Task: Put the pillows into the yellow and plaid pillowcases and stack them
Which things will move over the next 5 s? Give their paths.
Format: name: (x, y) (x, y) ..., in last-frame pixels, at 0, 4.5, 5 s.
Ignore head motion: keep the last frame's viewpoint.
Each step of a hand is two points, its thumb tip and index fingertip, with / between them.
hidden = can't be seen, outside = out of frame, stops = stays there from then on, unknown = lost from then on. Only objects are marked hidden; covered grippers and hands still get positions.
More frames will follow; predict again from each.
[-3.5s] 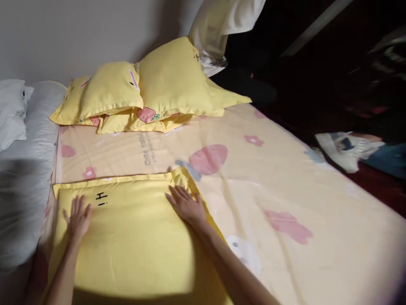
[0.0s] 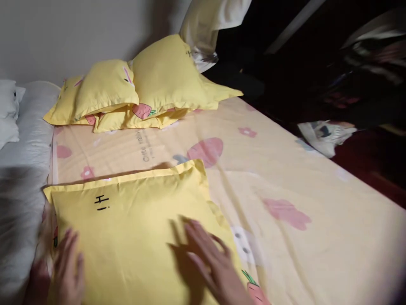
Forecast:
yellow pillow with Hi print: (140, 237) (150, 60) (150, 60)
right hand: (191, 249)/(187, 224) (98, 176)/(101, 167) outside/(260, 294)

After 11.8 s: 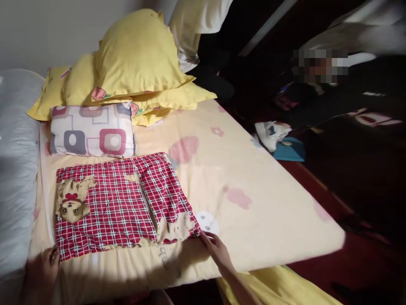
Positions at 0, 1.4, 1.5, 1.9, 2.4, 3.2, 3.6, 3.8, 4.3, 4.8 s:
red plaid pillowcase: (121, 205) (127, 215) stops
right hand: (200, 230)/(201, 234) (207, 240)/(210, 235) (172, 234)/(170, 219) (133, 234)/(130, 219) (118, 236)/(116, 221) (128, 175)/(129, 165) (100, 193)/(95, 181) (145, 178)/(142, 166) (163, 185)/(164, 172) (211, 272)/(212, 254)

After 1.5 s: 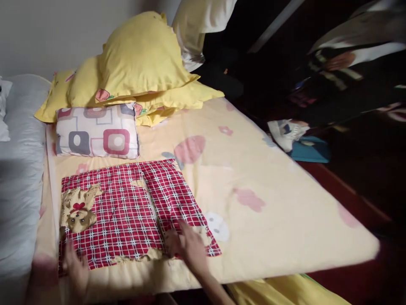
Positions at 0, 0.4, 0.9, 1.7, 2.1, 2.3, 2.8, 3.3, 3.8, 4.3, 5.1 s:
red plaid pillowcase: (130, 215) (130, 215) (130, 215) (130, 215) (130, 215) (130, 215) (130, 215) (130, 215) (130, 215) (139, 218) (135, 218)
left hand: (81, 252)/(71, 238) (87, 242)/(80, 229) (85, 244)/(80, 230) (82, 189)/(78, 180) (81, 189)/(77, 181) (81, 189)/(77, 180) (79, 185)/(75, 180) (179, 223)/(182, 207) (199, 276)/(206, 266) (133, 233)/(136, 218) (142, 186)/(140, 176)
right hand: (178, 236)/(176, 220) (138, 234)/(135, 219) (122, 236)/(120, 221) (132, 175)/(133, 165) (104, 193)/(100, 181) (149, 178)/(147, 166) (169, 185)/(169, 172) (222, 278)/(222, 258) (167, 178)/(169, 165) (173, 213)/(168, 198) (171, 256)/(162, 239)

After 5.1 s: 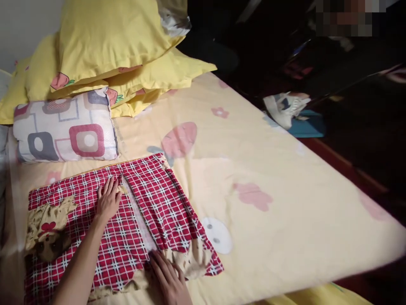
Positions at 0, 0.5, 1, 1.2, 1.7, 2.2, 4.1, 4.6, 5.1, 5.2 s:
white pillow with square pattern: (65, 128) (65, 128) (65, 128) (65, 128) (65, 128) (65, 128) hidden outside (269, 260) (286, 265)
red plaid pillowcase: (114, 233) (114, 234) (114, 234) (116, 233) (113, 229) (114, 224) outside stops
left hand: (120, 193)/(118, 180) (121, 205)/(123, 187) (111, 214)/(117, 198) (120, 216)/(120, 198) (126, 220)/(128, 207) (114, 211)/(120, 197) unknown
right hand: (157, 276)/(146, 257) (157, 247)/(153, 252) (144, 202)/(133, 191) (133, 214)/(123, 202) (149, 203)/(145, 188) (150, 203)/(145, 191) unknown

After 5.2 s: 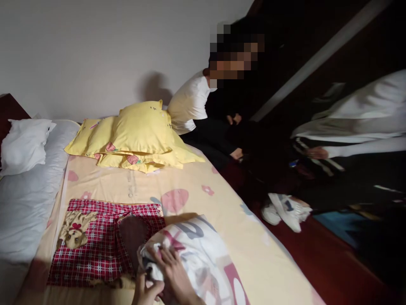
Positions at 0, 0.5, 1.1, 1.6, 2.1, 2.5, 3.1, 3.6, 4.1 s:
white pillow with square pattern: (193, 265) (191, 244) (184, 247) (184, 254) (184, 251) (187, 254) (180, 253) (182, 256) (183, 252)
red plaid pillowcase: (103, 241) (103, 231) (106, 238) (107, 231) (107, 234) (111, 231) stops
left hand: (166, 281)/(163, 270) (123, 239)/(123, 241) (122, 241)/(123, 243) (125, 246)/(125, 253) (129, 245)/(127, 251) (133, 229)/(134, 235) (129, 219)/(127, 218) (134, 219)/(135, 225) (139, 219)/(140, 224)
right hand: (158, 268)/(149, 247) (131, 240)/(125, 230) (142, 244)/(136, 225) (122, 238)/(119, 235) (154, 244)/(151, 220) (142, 239)/(141, 231) (155, 223)/(152, 213) (133, 227)/(132, 227) (145, 263)/(136, 248)

